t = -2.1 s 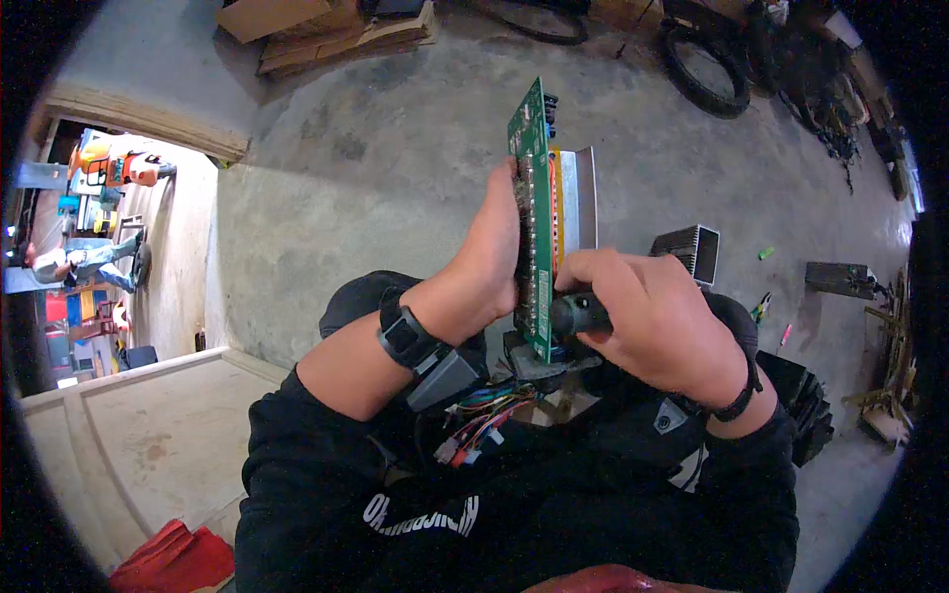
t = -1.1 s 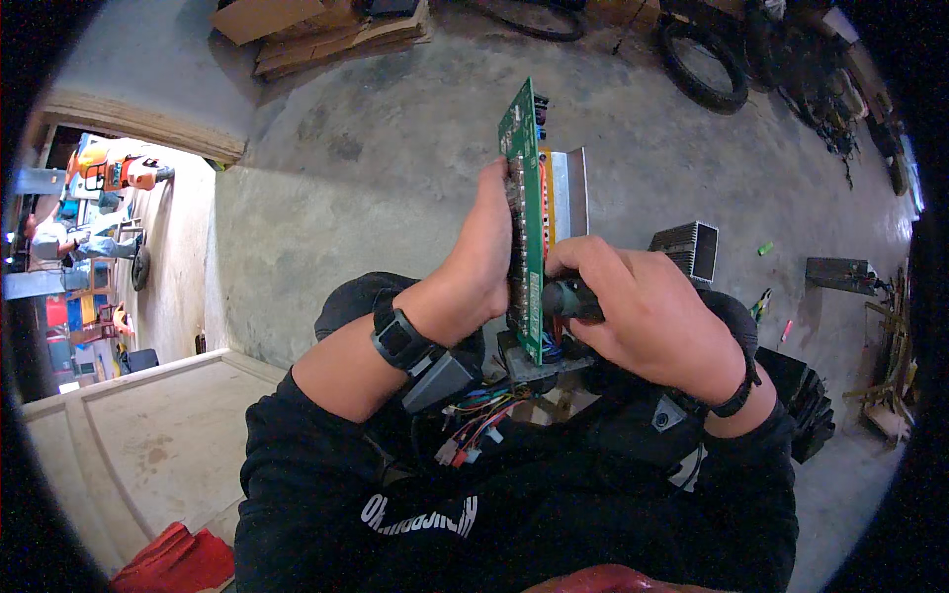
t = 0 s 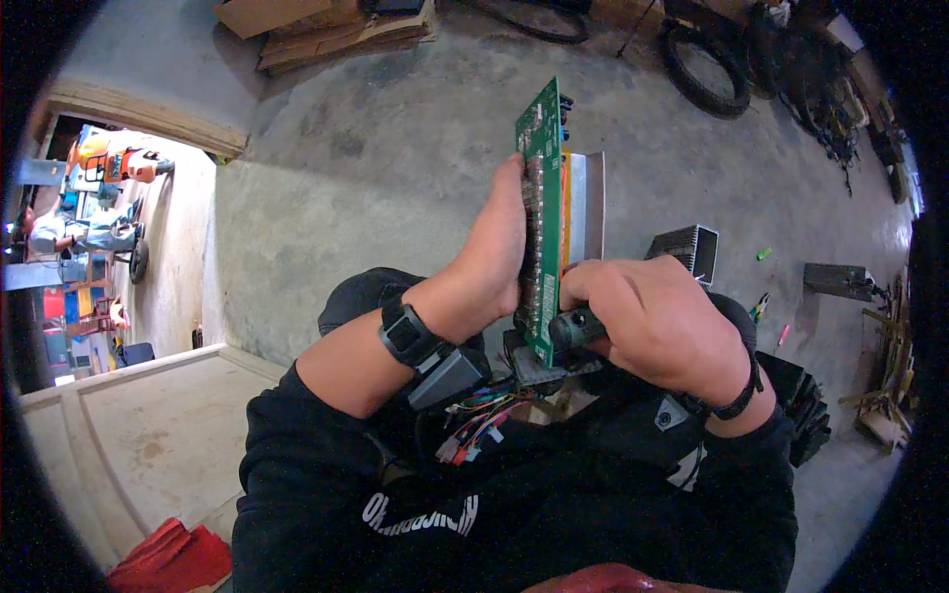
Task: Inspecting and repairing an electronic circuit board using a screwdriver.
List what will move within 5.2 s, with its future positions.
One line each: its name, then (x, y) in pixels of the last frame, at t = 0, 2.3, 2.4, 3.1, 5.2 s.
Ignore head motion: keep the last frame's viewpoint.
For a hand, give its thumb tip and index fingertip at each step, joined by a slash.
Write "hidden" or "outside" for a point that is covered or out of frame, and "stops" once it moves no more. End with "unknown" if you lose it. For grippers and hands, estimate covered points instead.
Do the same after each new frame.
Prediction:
green circuit board with heatsink and wires: (553, 222) (545, 219) (543, 217) (535, 214) (556, 215)
green-handled screwdriver: (572, 328) (578, 299) (578, 296) (570, 302) (592, 294)
left hand: (524, 155)/(571, 190) (513, 152)/(562, 184) (513, 152)/(562, 185) (502, 152)/(568, 180) (515, 150)/(580, 175)
right hand: (588, 316)/(574, 290) (580, 317)/(574, 257) (577, 316)/(574, 256) (569, 316)/(558, 249) (589, 307)/(590, 262)

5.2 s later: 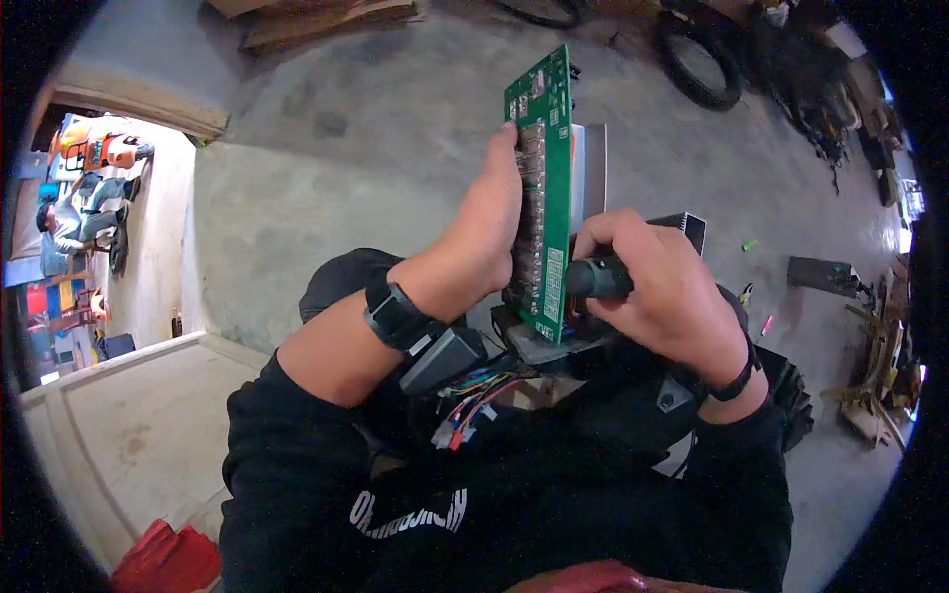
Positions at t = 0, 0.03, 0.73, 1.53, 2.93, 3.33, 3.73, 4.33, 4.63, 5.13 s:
green circuit board with heatsink and wires: (553, 196) (551, 195) (545, 195) (553, 193) (520, 210) (515, 207) (507, 211) (501, 212) (491, 211) (503, 208)
green-handled screwdriver: (593, 277) (594, 277) (574, 298) (585, 302) (729, 219) (730, 209) (746, 217) (741, 222) stops
left hand: (513, 128)/(579, 156) (511, 128)/(576, 157) (514, 128)/(579, 158) (515, 127)/(578, 159) (533, 168)/(577, 191) (541, 218)/(574, 225) (545, 240)/(573, 229) (537, 267)/(561, 235) (536, 277)/(552, 233) (568, 284)/(591, 226)
right hand: (589, 290)/(593, 244) (589, 289)/(591, 244) (593, 298)/(576, 264) (595, 298)/(586, 259) (769, 245)/(763, 136) (726, 242)/(737, 136) (719, 232)/(740, 146) (719, 219)/(734, 145) (723, 208)/(733, 144) (722, 199)/(728, 144)

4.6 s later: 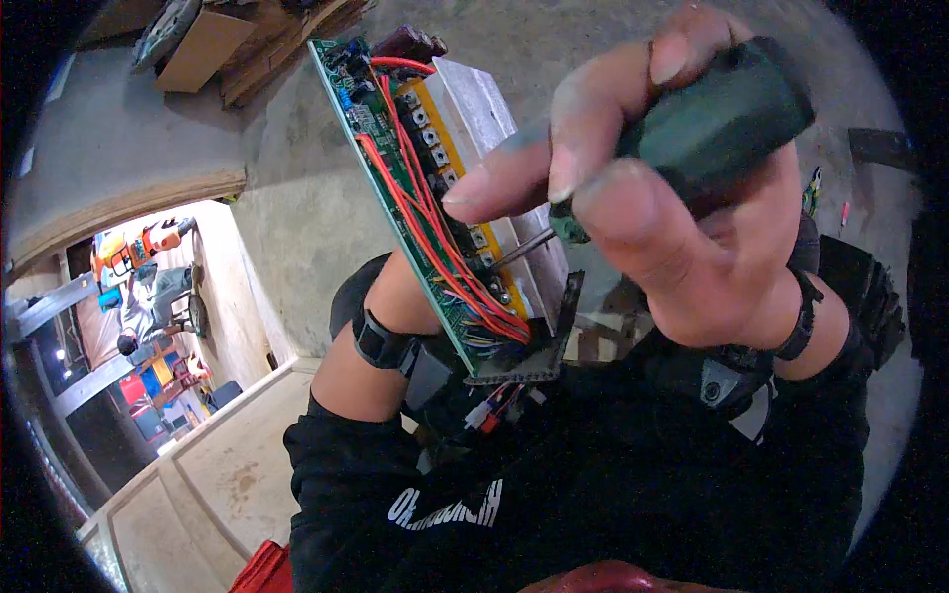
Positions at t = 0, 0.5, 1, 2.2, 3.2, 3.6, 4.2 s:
green circuit board with heatsink and wires: (437, 205) (436, 205) (440, 208) (421, 206) (457, 209) (448, 201) (483, 197)
green-handled screwdriver: (670, 154) (677, 154) (635, 124) (688, 160) (631, 98) (641, 106) (588, 148)
left hand: (509, 256)/(516, 199) (538, 259)/(548, 182) (515, 208)/(546, 160) (504, 197)/(537, 159) (505, 139)/(546, 109) (501, 202)/(519, 159) (441, 93)/(532, 91)
right hand: (632, 155)/(636, 22) (628, 138)/(631, 25) (606, 115)/(600, 32) (608, 144)/(612, 59) (584, 106)/(580, 53) (577, 108)/(596, 70) (557, 92)/(586, 96)

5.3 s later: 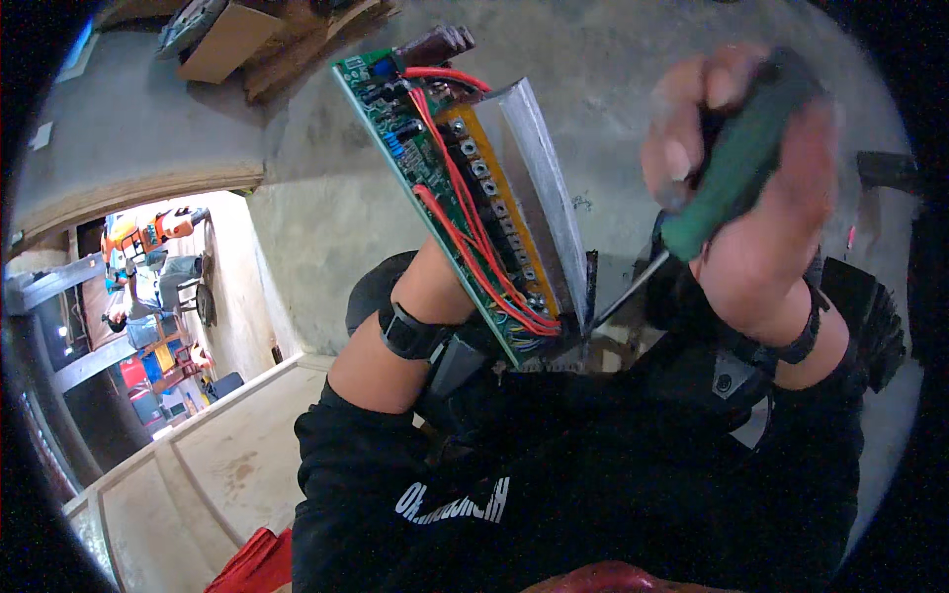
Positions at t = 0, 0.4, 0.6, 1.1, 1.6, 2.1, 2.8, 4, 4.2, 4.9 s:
green circuit board with heatsink and wires: (482, 208) (492, 179) (519, 143) (565, 66) (604, 73) (641, 65) (637, 82) (482, 84) (509, 69) (679, 8)
green-handled screwdriver: (715, 196) (775, 187) (819, 73) hidden (766, 7) (758, 6) (741, 26) (769, 121) (734, 135) (764, 116)
left hand: (518, 242)/(543, 193) (553, 233)/(568, 182) (583, 193)/(598, 153) (615, 90)/(628, 83) outside/(633, 20) outside/(662, 6) outside/(657, 9) (561, 94)/(597, 81) (537, 43)/(590, 42) outside
right hand: (829, 106)/(710, 83) (808, 273)/(783, 117) (886, 151)/(798, 33) unknown

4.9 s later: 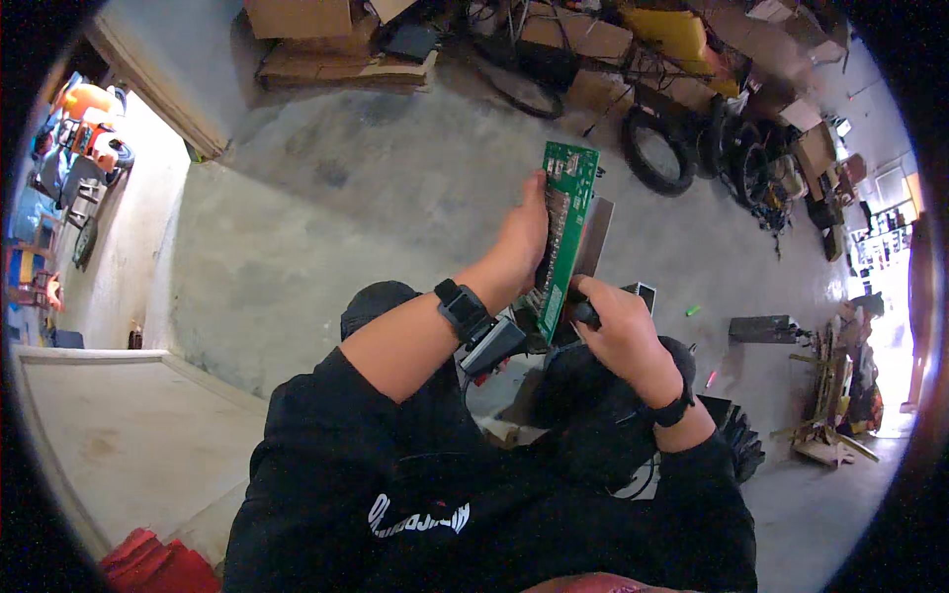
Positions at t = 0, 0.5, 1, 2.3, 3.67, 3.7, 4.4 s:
green circuit board with heatsink and wires: (568, 237) (588, 237) (548, 249) (469, 247) (457, 257) (457, 256) (476, 257)
green-handled screwdriver: (583, 310) (601, 300) (563, 300) (588, 357) (584, 372) (584, 372) (572, 368)
left hand: (531, 173)/(573, 202) (558, 176)/(600, 212) (531, 191)/(573, 228) (525, 302)/(535, 278) (514, 313)/(525, 284) (514, 313)/(526, 285) (523, 315)/(533, 284)
right hand: (579, 323)/(575, 280) (591, 316)/(596, 279) (578, 304)/(560, 277) (575, 333)/(589, 327) (582, 359)/(574, 320) (581, 359)/(574, 321) (570, 359)/(561, 326)

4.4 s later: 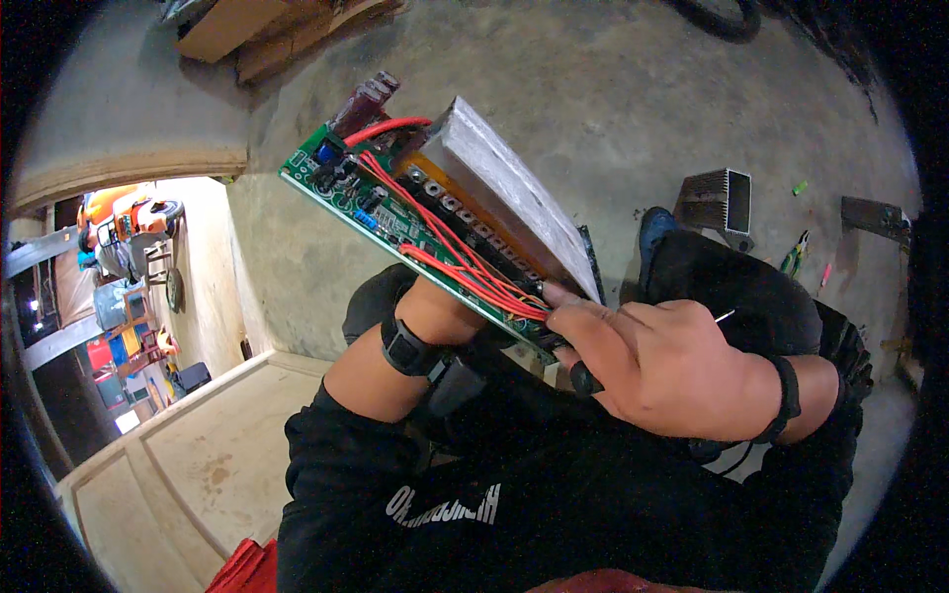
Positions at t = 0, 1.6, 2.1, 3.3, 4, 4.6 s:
green circuit board with heatsink and wires: (454, 225) (485, 220) (491, 196) (541, 90) (477, 98) (417, 162)
green-handled screwdriver: (589, 377) (728, 328) (670, 341) (678, 270) (591, 260) (452, 204)
left hand: (534, 286)/(548, 232) (520, 187)/(570, 206) (423, 146)/(498, 142) (442, 66)/(531, 33) (382, 86)/(455, 42) (326, 137)/(393, 89)
right hand: (592, 357)/(570, 316) (659, 393)/(688, 255) (651, 394)/(726, 417) (735, 303)/(751, 266) (669, 305)/(700, 221) (511, 169)/(450, 93)

